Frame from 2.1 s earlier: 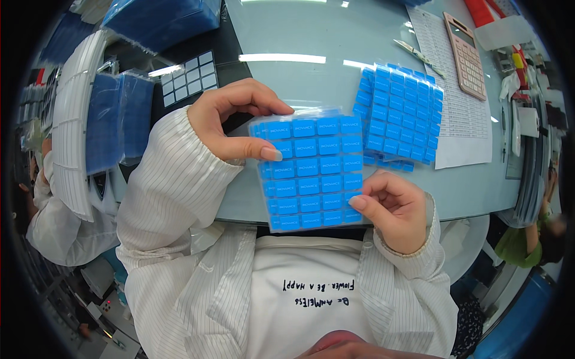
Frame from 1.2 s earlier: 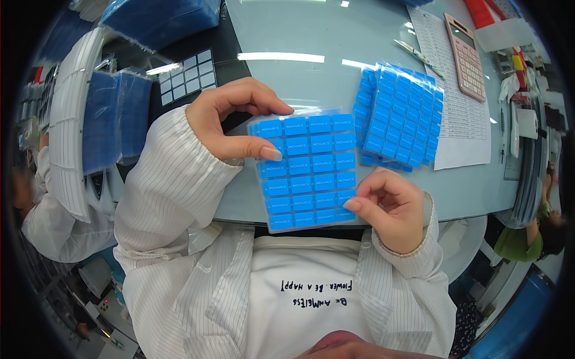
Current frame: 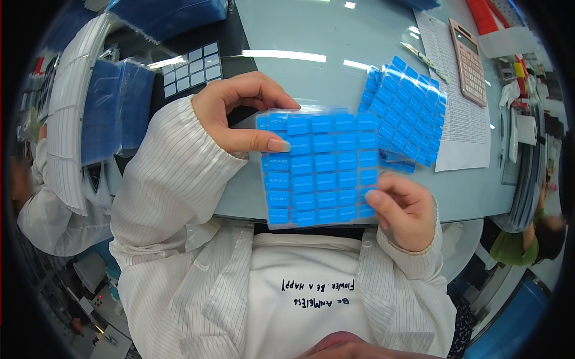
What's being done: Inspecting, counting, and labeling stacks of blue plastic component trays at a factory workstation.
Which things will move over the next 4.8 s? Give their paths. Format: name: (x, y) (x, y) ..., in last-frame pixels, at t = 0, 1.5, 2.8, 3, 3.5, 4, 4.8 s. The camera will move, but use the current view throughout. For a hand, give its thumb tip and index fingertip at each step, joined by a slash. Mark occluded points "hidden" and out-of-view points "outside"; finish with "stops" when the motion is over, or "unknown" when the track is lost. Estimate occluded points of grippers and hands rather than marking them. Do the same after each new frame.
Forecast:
stack of blue label sheets: (310, 169) (311, 165) (297, 165) (307, 163) (313, 169) stops
stack of blue label sheets: (404, 115) (404, 115) (404, 115) (404, 115) (404, 115) (401, 111) (412, 71)
single blue label sheet: hidden (315, 165) (356, 161) (415, 113) (405, 113) hidden hidden
left hand: (278, 155)/(289, 109) (283, 149)/(290, 110) (280, 157)/(289, 112) (279, 160)/(292, 107) (321, 59)/(323, 48) (399, 51)/(351, 57) (385, 22)/(346, 17)
right hand: (369, 197)/(370, 197) (355, 200)/(366, 189) (380, 188)/(382, 188) (432, 151)/(436, 146) (424, 156)/(442, 127) (451, 140)/(435, 121) (417, 92)/(429, 61)

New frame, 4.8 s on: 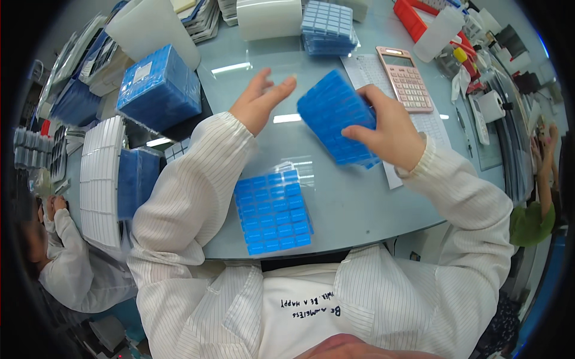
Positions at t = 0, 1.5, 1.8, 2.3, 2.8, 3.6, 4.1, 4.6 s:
stack of blue label sheets: (338, 118) (332, 103) (308, 109) (286, 92) (302, 110) (305, 115) (285, 94) (301, 114)
white patterned pen: (358, 101) (358, 101) (358, 101) (358, 101) (367, 82) (365, 77) stops
single blue label sheet: hidden hidden hidden hidden hidden (327, 122) (370, 109) (359, 102)
left hand: (302, 92)/(286, 90) (297, 80)/(301, 73) (316, 114)/(326, 108) (278, 98)/(313, 91) (301, 131)/(309, 113) (310, 128)/(305, 123) (282, 106)/(288, 98) (299, 131)/(306, 119)
right hand: (348, 133)/(355, 102) (347, 118)/(356, 92) (340, 106)/(318, 114) (377, 108)/(372, 98) (374, 97)/(376, 88) (348, 121)/(351, 114) (388, 105)/(389, 100) (349, 136)/(351, 119)

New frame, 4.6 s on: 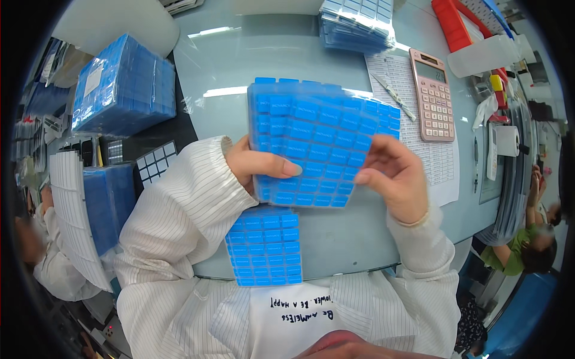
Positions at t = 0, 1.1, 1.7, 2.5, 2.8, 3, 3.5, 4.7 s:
stack of blue label sheets: (304, 144) (301, 135) (280, 118) (307, 140) (280, 116) (290, 124) (297, 134) (300, 132)
left hand: (298, 170)/(307, 130) (283, 138)/(313, 122) (268, 132)/(307, 103) (310, 165)/(309, 126) (265, 125)/(306, 91) (287, 137)/(309, 111) (298, 151)/(318, 118) (289, 137)/(310, 117)
right hand: (357, 170)/(364, 144) (395, 139)/(407, 124) (404, 141)/(405, 140) (367, 165)/(370, 160) (394, 147)/(401, 148) (394, 147)/(407, 147) (385, 157)/(388, 151) (398, 147)/(410, 142)

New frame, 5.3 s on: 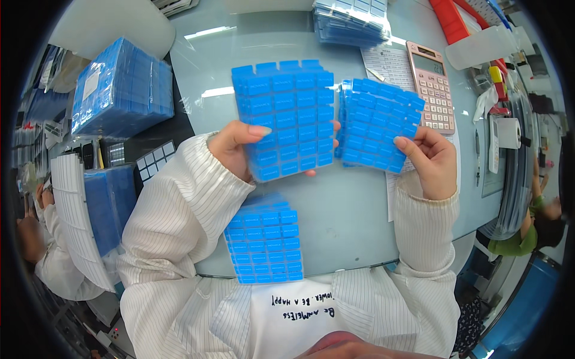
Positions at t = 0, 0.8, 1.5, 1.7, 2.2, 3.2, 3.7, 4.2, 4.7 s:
stack of blue label sheets: (287, 120) (278, 113) (285, 118) (292, 117) (373, 124) (370, 120) stops
single blue label sheet: hidden hidden hidden hidden hidden (263, 239) (280, 234) (294, 223) (351, 198)
left hand: (275, 130)/(313, 105) (261, 105)/(295, 95) (274, 105)/(302, 104) (269, 100)/(279, 103) (297, 108)/(315, 108) (235, 166)/(250, 124) (250, 229)/(243, 193) (258, 226)/(249, 192) (260, 223)/(251, 191)
right hand: (395, 145)/(400, 137) (399, 146)/(399, 136) (392, 146)/(397, 141) (398, 138)/(413, 127) (400, 146)/(400, 142) (308, 235)/(314, 199) (302, 238)/(302, 213) (315, 226)/(313, 208) (369, 209)/(367, 186)

